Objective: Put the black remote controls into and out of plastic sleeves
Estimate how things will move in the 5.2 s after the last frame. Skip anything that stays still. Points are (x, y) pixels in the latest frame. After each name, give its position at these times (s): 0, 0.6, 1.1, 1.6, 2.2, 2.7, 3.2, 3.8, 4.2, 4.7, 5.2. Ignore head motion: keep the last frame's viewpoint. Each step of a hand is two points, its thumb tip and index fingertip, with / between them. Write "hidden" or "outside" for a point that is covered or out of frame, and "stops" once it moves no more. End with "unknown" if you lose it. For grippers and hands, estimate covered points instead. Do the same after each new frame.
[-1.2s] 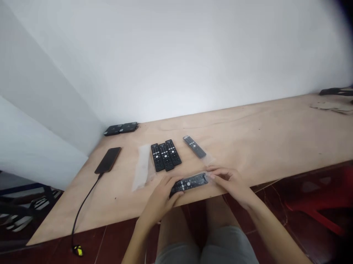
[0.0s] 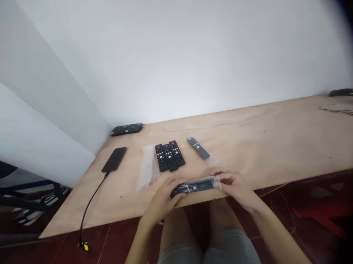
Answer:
black remote control: (196, 187) (229, 174) (199, 152) (186, 151) stops
black remote control: (198, 148) (198, 148) (198, 148) (198, 148) (198, 148) (198, 148) (198, 148) (198, 148) (198, 148) (198, 148) (215, 155)
clear plastic sleeve: (193, 187) (185, 186) (183, 186) (178, 186) (181, 185) (187, 199) (178, 189) (144, 169) (145, 170) (144, 169) (143, 166)
clear plastic sleeve: (202, 152) (202, 152) (202, 152) (202, 152) (202, 152) (202, 152) (202, 152) (202, 152) (202, 152) (202, 152) (220, 157)
left hand: (183, 193)/(187, 182) (172, 192)/(176, 185) (169, 196)/(173, 188) (169, 197)/(173, 185) (160, 186)/(157, 177) (161, 186)/(157, 172) (168, 184)/(164, 176) (140, 162)/(139, 157) (155, 163)/(152, 154) (151, 159)/(149, 151) (175, 176)/(180, 173)
right hand: (212, 183)/(211, 183) (246, 169)/(243, 163) (206, 153)/(209, 152) (191, 170)/(188, 168) (205, 178)/(203, 175) (190, 192)/(190, 195) (178, 183)/(178, 187) (181, 184)/(181, 191) (181, 184)/(180, 191) (198, 162)/(194, 160) (226, 163)/(223, 158)

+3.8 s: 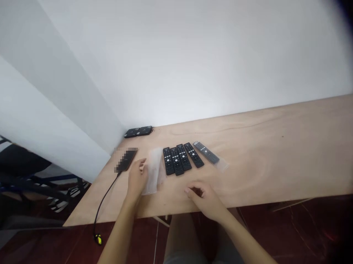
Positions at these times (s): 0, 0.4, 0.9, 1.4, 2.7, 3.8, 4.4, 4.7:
black remote control: (206, 153) (206, 153) (206, 153) (224, 161) (183, 187) (189, 187) (227, 155) (205, 153)
clear plastic sleeve: (211, 156) (211, 156) (211, 156) (228, 164) (192, 185) (191, 186) stops
left hand: (149, 164)/(148, 159) (163, 165)/(161, 156) (159, 161)/(158, 154) (181, 180)/(186, 178) (182, 193)/(180, 183) (181, 192)/(180, 184) (180, 192)/(181, 181) (181, 192)/(181, 180)
right hand: (186, 189)/(186, 196) (186, 189)/(186, 196) (205, 167)/(201, 165) (236, 170)/(233, 164) (212, 179)/(210, 180) (205, 182)/(206, 184) (239, 159)/(242, 156) (212, 159)/(210, 157)

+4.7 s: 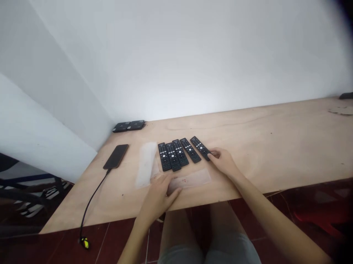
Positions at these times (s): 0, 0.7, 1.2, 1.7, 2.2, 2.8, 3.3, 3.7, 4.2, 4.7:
black remote control: (190, 150) (190, 150) (190, 150) (190, 150) (190, 150) (189, 149) (194, 152) (197, 152) stops
black remote control: (164, 157) (164, 157) (164, 157) (164, 157) (164, 157) (166, 152) (172, 155) (178, 160) (181, 178) (194, 182)
black remote control: (173, 157) (173, 157) (173, 157) (173, 157) (173, 157) (172, 155) (178, 157) (183, 160) stops
black remote control: (180, 153) (180, 153) (180, 153) (180, 153) (180, 153) (180, 152) (186, 153) (189, 153) stops
clear plastic sleeve: (188, 180) (189, 181) (191, 190) (173, 186) (146, 164) stops
left hand: (178, 188)/(179, 176) (171, 180)/(174, 179) (170, 184)/(168, 175) (164, 182)/(156, 179) (145, 157)/(142, 153) (178, 170)/(178, 158) (182, 173)/(185, 164) (182, 179)/(182, 167) (190, 198)/(192, 185) (197, 205)/(204, 188)
right hand: (209, 155)/(207, 152) (211, 176)/(209, 170) (197, 189)/(201, 196) (181, 187)/(179, 190) (183, 188)/(181, 193) (192, 171)/(186, 160) (200, 171)/(192, 162) (203, 173)/(197, 163) (194, 206)/(190, 192) (205, 202)/(196, 183)

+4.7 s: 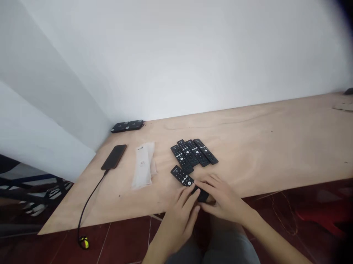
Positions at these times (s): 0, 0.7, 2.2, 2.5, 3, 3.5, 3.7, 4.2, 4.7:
black remote control: (189, 183) (192, 185) (194, 184) (194, 185) (197, 187) (205, 183) (210, 189) (219, 188) (217, 184)
clear plastic sleeve: (143, 166) (143, 166) (143, 166) (143, 166) (143, 166) (145, 167) (159, 176) (168, 178) (158, 179)
left hand: (194, 207)/(201, 189) (179, 193)/(181, 184) (171, 196)/(170, 183) (183, 195)/(184, 185) (187, 193)/(190, 184) (146, 184)/(149, 184) (169, 188)/(172, 188) (187, 189)/(189, 190) (181, 188)/(184, 178)
right hand: (202, 203)/(193, 183) (210, 193)/(202, 187) (203, 191)/(194, 179) (202, 193)/(194, 180) (202, 195)/(193, 180) (208, 181)/(201, 178) (214, 179)/(213, 187) (216, 176)/(231, 188) (214, 189)/(206, 174)

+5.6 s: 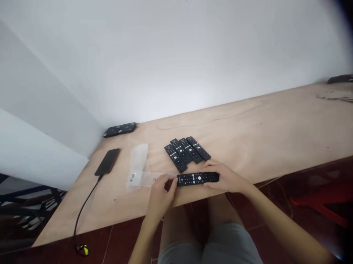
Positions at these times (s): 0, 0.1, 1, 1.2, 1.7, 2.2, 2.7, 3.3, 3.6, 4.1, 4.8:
black remote control: (198, 178) (198, 178) (193, 181) (187, 183) (181, 183) (178, 184) (169, 187) (164, 154) stops
black remote control: (176, 158) (176, 158) (176, 158) (176, 158) (176, 158) (176, 158) (176, 158) (175, 159) (174, 159) (173, 160) (179, 167)
clear plastic sleeve: (152, 180) (152, 179) (154, 182) (159, 185) (174, 185) (182, 183) (175, 191) (164, 158) stops
left hand: (176, 178)/(178, 181) (176, 179)/(177, 182) (184, 188)/(187, 177) (188, 191)/(189, 177) (183, 189)/(186, 174) (187, 189)/(190, 179) (179, 194)/(177, 191) (166, 162)/(170, 156) (170, 170)/(169, 164) (172, 178)/(174, 173) (179, 189)/(188, 181)
right hand: (206, 184)/(198, 174) (206, 184)/(198, 174) (203, 188)/(193, 177) (197, 190)/(187, 177) (202, 178)/(194, 172) (199, 178)/(196, 174) (202, 167)/(197, 156) (198, 174)/(193, 158) (197, 175)/(193, 159) (198, 177)/(192, 161) (186, 191)/(186, 177)

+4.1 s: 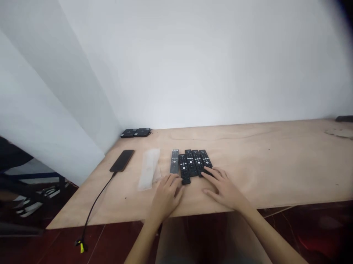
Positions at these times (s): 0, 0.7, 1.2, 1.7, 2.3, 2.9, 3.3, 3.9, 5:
black remote control: (184, 169) (190, 177) (191, 188) (191, 187) (191, 187) (191, 191) (192, 189) (190, 190) (194, 191)
left hand: (181, 186)/(184, 181) (187, 198)/(196, 192) (178, 191)/(187, 175) (183, 196)/(182, 187) (179, 191)/(182, 187) (185, 192)/(184, 190) (183, 192)/(185, 185) (170, 197)/(172, 187) (152, 191)/(159, 181)
right hand: (205, 190)/(201, 173) (193, 201)/(194, 188) (201, 203)/(196, 192) (209, 195)/(205, 189) (209, 187)/(203, 184) (200, 198)/(196, 185) (201, 195)/(197, 185) (202, 196)/(196, 184) (205, 193)/(200, 189)

